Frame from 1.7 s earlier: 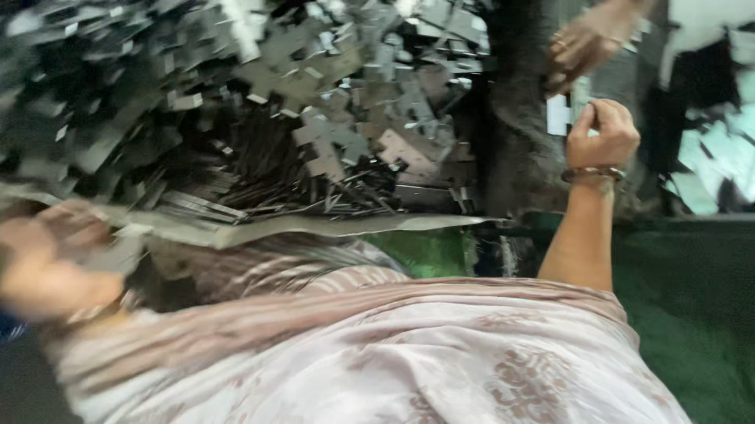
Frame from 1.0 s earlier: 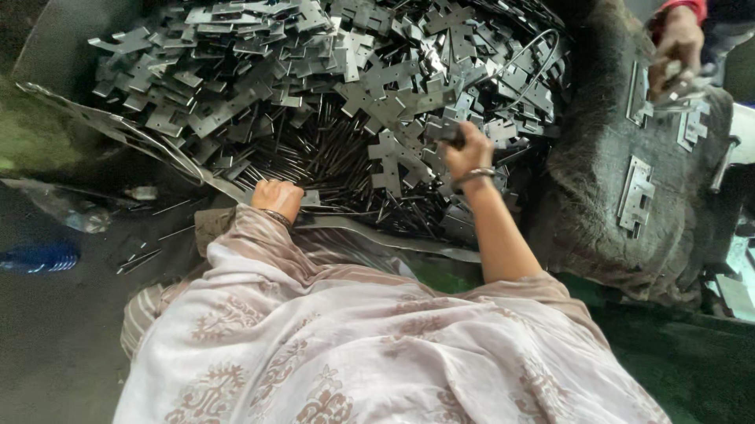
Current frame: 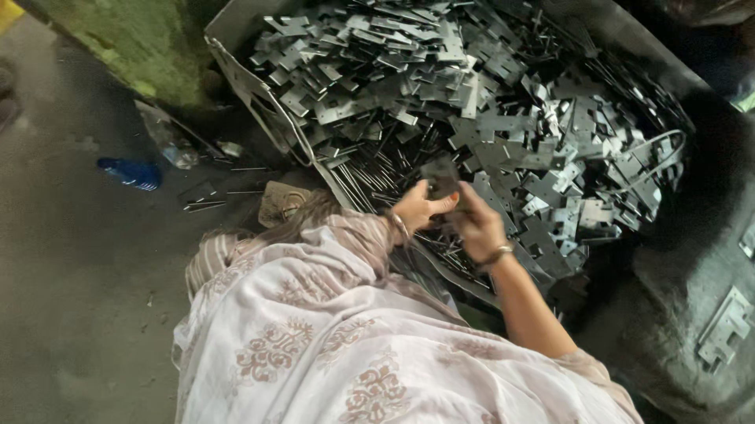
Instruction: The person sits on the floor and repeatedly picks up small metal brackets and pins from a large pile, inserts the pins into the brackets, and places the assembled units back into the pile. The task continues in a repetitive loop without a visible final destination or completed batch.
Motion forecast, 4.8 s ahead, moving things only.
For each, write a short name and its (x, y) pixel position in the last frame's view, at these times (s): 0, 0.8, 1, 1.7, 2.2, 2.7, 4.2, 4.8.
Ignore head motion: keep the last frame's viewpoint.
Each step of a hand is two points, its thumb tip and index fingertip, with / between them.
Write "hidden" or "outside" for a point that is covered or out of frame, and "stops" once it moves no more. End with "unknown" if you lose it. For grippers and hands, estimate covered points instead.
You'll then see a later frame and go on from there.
notched steel hinge leaf: (436, 183) (674, 229) outside outside outside outside outside hidden
notched steel hinge leaf: (445, 180) (687, 234) outside outside outside outside outside hidden
notched steel hinge leaf: hidden (423, 138) (439, 182) (390, 135) (405, 184) (365, 134) (734, 279) (718, 259)
notched steel hinge leaf: hidden hidden hidden hidden (527, 127) (596, 177) (739, 286) (727, 266)
notched steel hinge leaf: hidden hidden hidden hidden hidden hidden (416, 156) (364, 115)
notched steel hinge leaf: (470, 196) (470, 196) (470, 196) (470, 196) (470, 196) (470, 196) (470, 196) (461, 176)
left hand: (452, 196)/(450, 191) (338, 156)/(335, 156) (353, 178)/(362, 166) (357, 153)/(359, 139) (387, 195)/(387, 195) (372, 163)/(371, 160) (379, 174)/(373, 155) (378, 137)/(371, 110)
right hand: (456, 220)/(456, 190) (657, 263)/(682, 244) (738, 300)/outside (575, 188)/(581, 167) (487, 155)/(500, 141) (616, 171)/(593, 156) (687, 291)/(712, 278) (456, 192)/(477, 155)

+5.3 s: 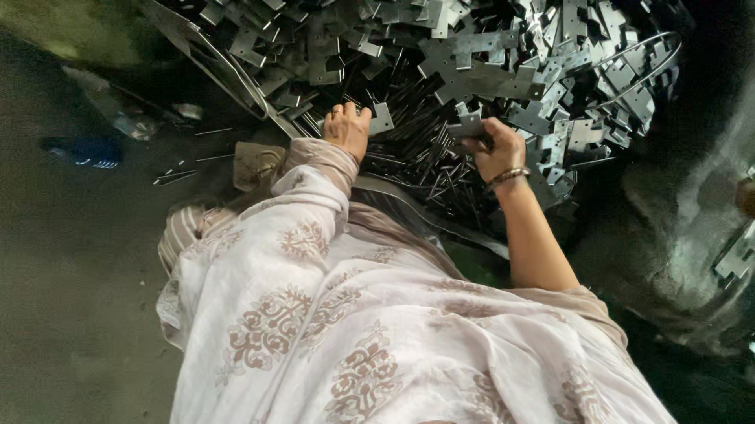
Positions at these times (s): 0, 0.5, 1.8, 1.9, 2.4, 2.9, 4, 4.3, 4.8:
notched steel hinge leaf: (372, 118) (322, 89) (734, 220) (712, 209) (706, 236) (706, 236) hidden hidden hidden
notched steel hinge leaf: (470, 126) (518, 156) (732, 223) (717, 218) (715, 241) (715, 241) hidden hidden hidden
notched steel hinge leaf: hidden hidden hidden hidden (364, 117) (353, 107) (234, 103) (257, 116) (312, 105)
notched steel hinge leaf: hidden (458, 160) (458, 160) (458, 160) (447, 152) (409, 121) (355, 145) (362, 145) (368, 147)
left hand: (363, 121)/(364, 117) (338, 97)/(340, 98) (334, 118)/(332, 106) (359, 126)/(354, 114) (312, 102)/(351, 92) (362, 114)/(358, 105) (256, 89)/(245, 64) (275, 99)/(269, 85) (325, 124)/(329, 112)
right hand: (470, 142)/(479, 125) (540, 157)/(518, 152) (694, 241)/(726, 228) (670, 217)/(693, 207) (458, 163)/(462, 132) (437, 141)/(424, 114) (385, 160)/(382, 152) (384, 157)/(377, 143) (408, 158)/(402, 146)

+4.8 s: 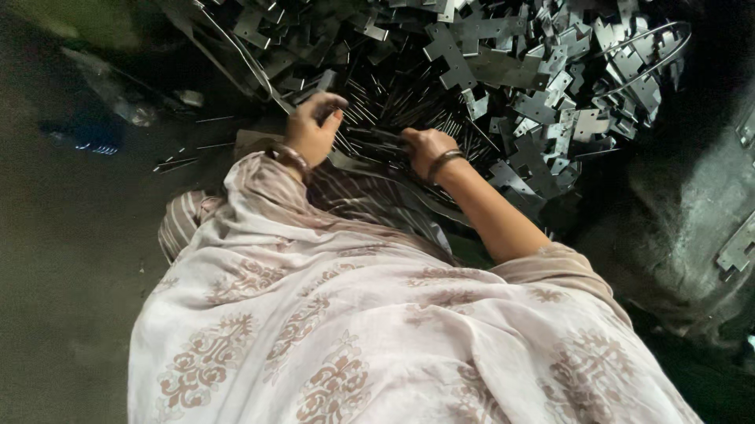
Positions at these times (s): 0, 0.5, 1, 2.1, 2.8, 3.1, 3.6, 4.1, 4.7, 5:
U-shaped bent metal rod: (649, 53) (649, 53) (649, 53) (649, 53) (674, 71) (667, 68) (444, 91) (418, 131) (511, 68) (551, 40)
notched steel hinge leaf: (324, 94) (398, 147) (374, 112) outside (728, 231) (728, 231) (728, 231) (728, 231) hidden hidden
notched steel hinge leaf: (377, 139) (527, 156) (516, 156) outside (733, 235) (733, 235) (733, 235) (733, 235) hidden hidden
left hand: (336, 115)/(340, 103) (386, 153)/(390, 143) (381, 106)/(384, 100) (196, 102)/(213, 94) (14, 194)/(24, 187) (52, 170)/(63, 162) (145, 166)/(135, 156) (137, 185)/(126, 178) (211, 162)/(206, 153) (205, 158)/(200, 149)
right hand: (417, 150)/(410, 138) (516, 169)/(514, 159) (497, 172)/(508, 145) (700, 196)/(731, 177) (619, 116)/(616, 102) (663, 107)/(661, 90) (462, 144)/(427, 101) (451, 130)/(444, 101) (504, 48)/(492, 58) outside

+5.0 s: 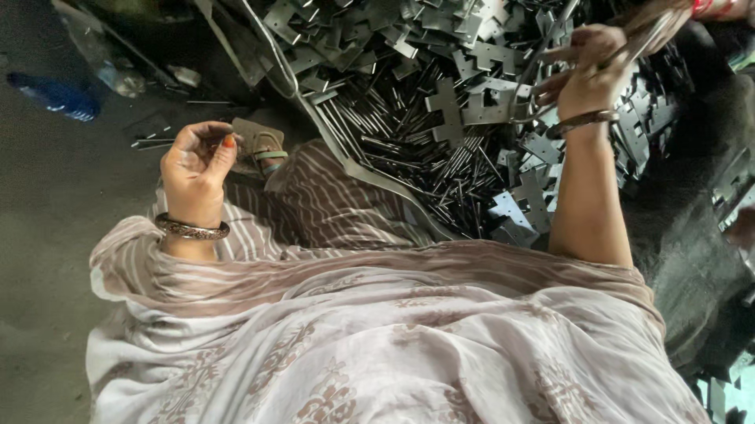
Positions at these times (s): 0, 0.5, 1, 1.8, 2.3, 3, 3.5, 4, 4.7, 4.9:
U-shaped bent metal rod: (554, 77) (617, 99) (536, 141) (459, 92) (457, 67) (459, 105) (401, 128) (442, 99) (477, 89) (412, 109)
left hand: (234, 138)/(229, 128) (307, 149)/(300, 128) (435, 215)/(447, 203) (394, 104)/(395, 108) (410, 64)/(411, 72) (411, 148)/(399, 123) (362, 173)/(345, 135) (388, 119)/(390, 95) (452, 206)/(464, 182) (433, 188)/(437, 153)
right hand: (603, 32)/(577, 33) (639, 62)/(620, 45) (483, 141)/(472, 146) (428, 129)/(436, 78) (425, 108)/(447, 79) (411, 136)/(422, 113) (364, 146)/(370, 114) (424, 99)/(449, 74) (449, 134)/(455, 89) (460, 155)/(441, 94)

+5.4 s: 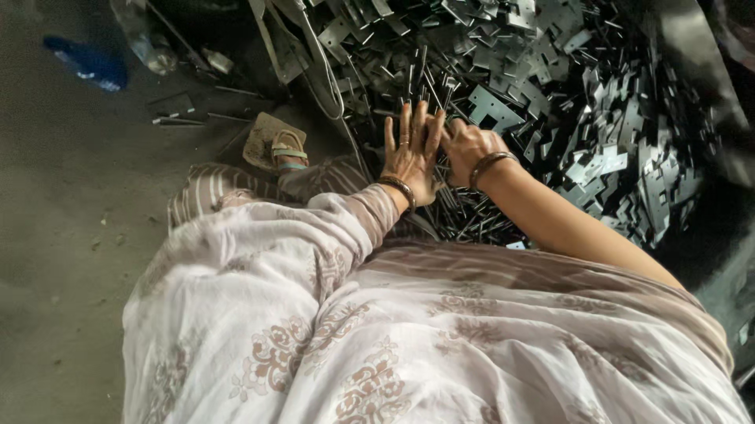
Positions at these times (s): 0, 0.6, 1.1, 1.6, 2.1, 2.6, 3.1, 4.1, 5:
U-shaped bent metal rod: (434, 127) (455, 155) (525, 184) (433, 170) (442, 145) hidden hidden (522, 174) outside
left hand: (438, 183)/(437, 111) (439, 179)/(475, 127) (488, 187)/(553, 173) (425, 194)/(433, 132) (441, 161)/(449, 114) (440, 170)/(460, 131) (520, 183)/(558, 147) (306, 130)/(297, 116) (186, 164)/(180, 153)
right hand: (450, 178)/(444, 133) (467, 194)/(468, 133) (522, 229)/(546, 178) (454, 193)/(443, 151) (467, 161)/(448, 122) (523, 224)/(522, 166) (533, 192)/(559, 149) (519, 232)/(550, 194) outside

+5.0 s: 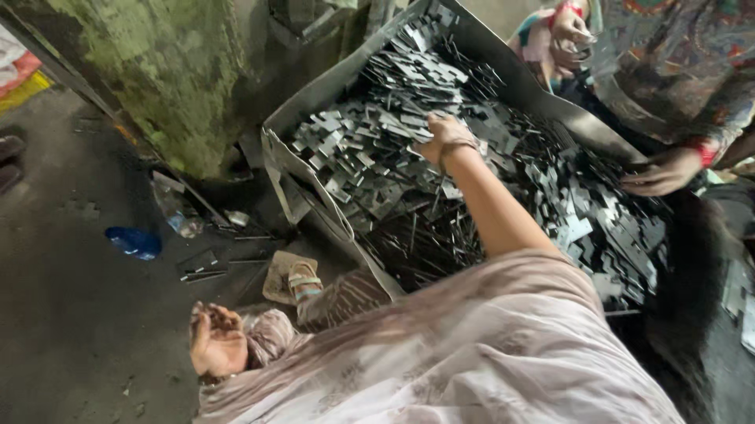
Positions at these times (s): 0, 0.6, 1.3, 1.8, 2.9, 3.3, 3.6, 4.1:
U-shaped bent metal rod: (427, 124) (418, 158) (458, 235) (476, 137) (500, 230) (436, 125) (423, 150) (492, 184)
left hand: (203, 317)/(198, 307) (208, 304)/(203, 298) (209, 299)/(204, 293) (211, 298)/(211, 288) (212, 295)/(210, 285) (206, 300)/(205, 290) (211, 293)/(211, 283) (208, 304)/(208, 292)
right hand: (417, 150)/(432, 119) (448, 201)/(444, 157) (480, 277)/(500, 229) (471, 167)/(483, 169) (515, 284)/(535, 228) (446, 158)/(457, 134) (431, 184)/(442, 146) (508, 230)/(528, 172)

